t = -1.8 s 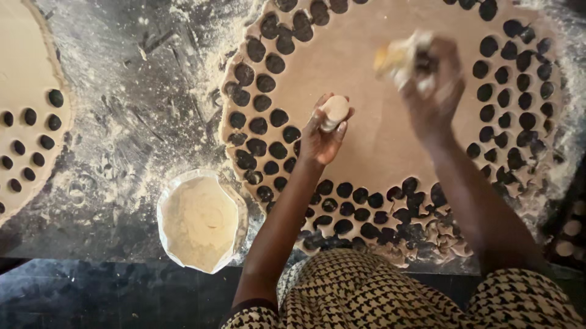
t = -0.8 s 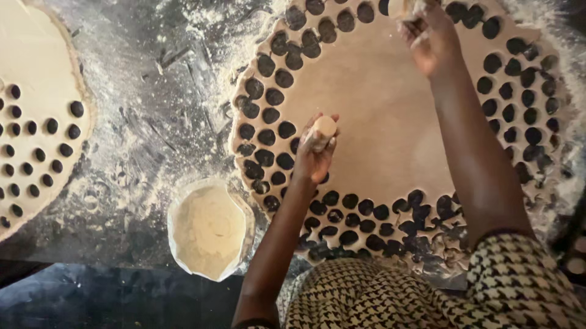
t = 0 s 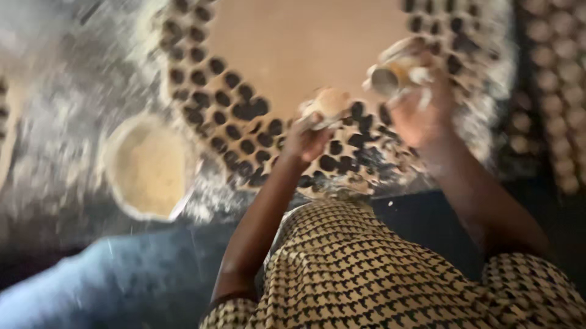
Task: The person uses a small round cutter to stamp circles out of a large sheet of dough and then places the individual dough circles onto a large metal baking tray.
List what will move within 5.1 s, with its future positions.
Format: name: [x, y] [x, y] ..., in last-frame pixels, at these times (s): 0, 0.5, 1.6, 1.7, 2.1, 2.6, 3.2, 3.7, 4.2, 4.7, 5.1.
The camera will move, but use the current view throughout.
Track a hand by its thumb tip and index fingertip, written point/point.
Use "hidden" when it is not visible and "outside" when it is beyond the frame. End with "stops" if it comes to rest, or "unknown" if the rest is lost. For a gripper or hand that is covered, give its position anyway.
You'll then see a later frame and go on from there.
small round dough cutter: [392, 77] [414, 154] outside outside outside outside outside outside outside outside outside
stack of dough circles: [330, 103] [351, 153] [575, 280] [580, 271] outside outside outside outside outside outside outside
left hand: [314, 114]/[321, 95] [348, 147]/[356, 143] [582, 279]/[577, 263] outside/[580, 255] outside outside outside outside outside outside outside
right hand: [417, 72]/[403, 58] [399, 179]/[405, 146] outside outside outside outside outside outside outside outside outside

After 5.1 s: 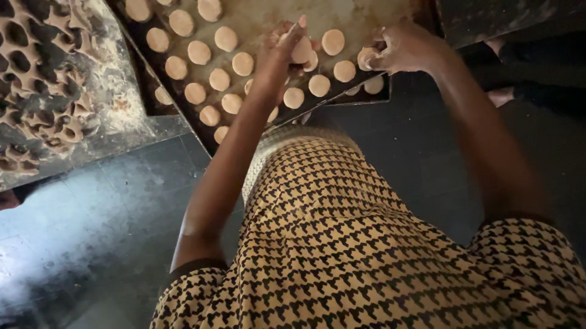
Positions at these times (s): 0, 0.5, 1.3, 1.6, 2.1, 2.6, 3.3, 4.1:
small round dough cutter: [389, 51] [379, 49] hidden hidden [406, 28] [393, 31] [358, 24] [98, 235]
stack of dough circles: [300, 48] [331, 38] hidden hidden hidden hidden hidden hidden
round dough circle: hidden hidden [277, 58] [269, 53] [284, 58] [288, 50] hidden hidden
left hand: [300, 25]/[302, 34] [335, 35]/[332, 11] [281, 61]/[278, 39] [274, 57]/[272, 38] [281, 59]/[285, 45] [283, 58]/[286, 37] [270, 70]/[252, 52] [156, 285]/[154, 274]
right hand: [370, 67]/[376, 39] [354, 47]/[353, 20] [355, 45]/[353, 19] [373, 23]/[380, 1] [395, 9]/outside [381, 11]/outside outside/[351, 8] [89, 233]/[85, 218]

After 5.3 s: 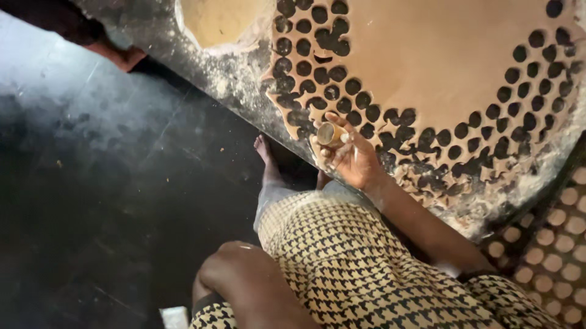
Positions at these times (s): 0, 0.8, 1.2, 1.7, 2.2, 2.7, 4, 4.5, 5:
small round dough cutter: [330, 135] [266, 36] [270, 8] [317, 34] [370, 134] [505, 161] [546, 210] [495, 161] [524, 210]
left hand: [356, 289]/[374, 262] [273, 132]/[274, 103] [280, 128]/[287, 105] [307, 132]/[308, 129] [347, 118]/[362, 78] [376, 152]/[391, 111] [408, 210]/[401, 206] [389, 184]/[394, 172] [392, 156]/[394, 144]
right hand: [351, 131]/[331, 117] [281, 43]/[271, 22] [282, 27]/outside [327, 59]/[336, 29] [367, 142]/[379, 132] [508, 172]/[502, 160] [548, 230]/[535, 211] [505, 179]/[503, 163] [488, 204]/[502, 194]

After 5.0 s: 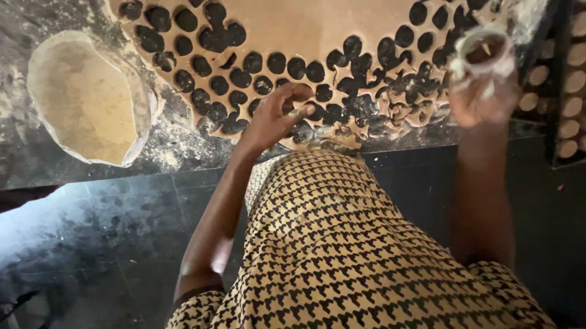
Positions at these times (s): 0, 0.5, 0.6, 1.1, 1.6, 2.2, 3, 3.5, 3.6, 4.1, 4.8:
small round dough cutter: [483, 52] [381, 36] [377, 34] [367, 34] [431, 33] [412, 77] [412, 48] [400, 21] [401, 19] [390, 18] [417, 27]
stack of dough circles: hidden hidden hidden hidden [368, 30] [345, 33] [309, 39] [295, 77] [288, 79] [296, 70] [321, 70]
left hand: [314, 112]/[310, 96] [323, 105]/[321, 86] [320, 104]/[318, 85] [315, 96]/[314, 80] [356, 65]/[349, 42] [371, 34]/[370, 25] [281, 6]/[312, 23] [289, 50]/[295, 65] [281, 48]/[290, 64] [290, 47]/[299, 50] [325, 49]/[329, 53]
right hand: [442, 76]/[449, 54] [389, 49]/[390, 29] [381, 51]/[384, 25] [370, 44]/[377, 25] [452, 40]/[447, 25] [426, 57]/[423, 55] [428, 42]/[425, 31] [398, 35]/[406, 9] [400, 33]/[406, 8] [387, 28]/[396, 8] [412, 21]/[416, 18]

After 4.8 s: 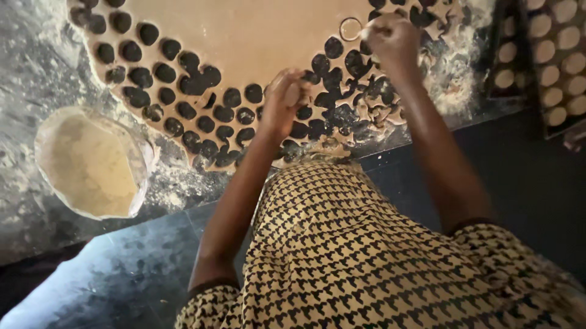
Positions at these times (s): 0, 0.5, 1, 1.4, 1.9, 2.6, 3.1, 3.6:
small round dough cutter: [377, 35] [404, 30] [370, 51] [340, 68] [299, 92] [376, 8] [359, 8] [387, 9]
stack of dough circles: [293, 93] [271, 107] [275, 115] [270, 116] [280, 93] [273, 119] [273, 106] [280, 98]
round dough circle: [351, 28] [351, 28] [350, 30] [348, 30] [280, 90] hidden hidden hidden
left hand: [293, 75]/[298, 76] [268, 84]/[275, 87] [269, 91]/[280, 95] [263, 96]/[271, 99] [264, 76]/[281, 78] [263, 95]/[275, 104] [261, 90]/[272, 92] [270, 82]/[283, 79]
right hand: [371, 30]/[375, 27] [384, 42]/[398, 16] [354, 44]/[353, 16] [359, 40]/[361, 25] [292, 106]/[296, 89] [374, 16]/outside [358, 21]/[359, 0] [399, 18]/[405, 5]

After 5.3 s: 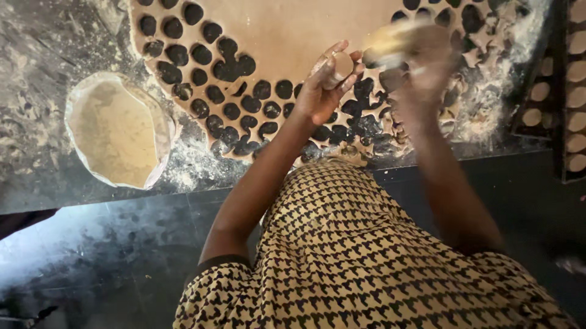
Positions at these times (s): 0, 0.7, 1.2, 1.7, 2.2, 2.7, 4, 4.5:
small round dough cutter: [394, 44] hidden hidden [320, 75] [312, 85] [364, 90] outside hidden
stack of dough circles: [340, 66] [311, 85] [312, 83] [295, 89] [289, 96] [298, 101] [497, 109] outside
left hand: [331, 60]/[343, 44] [300, 94]/[308, 70] [307, 86]/[308, 62] [295, 88]/[300, 64] [290, 94]/[299, 68] [285, 104]/[293, 82] [497, 117]/[500, 96] outside

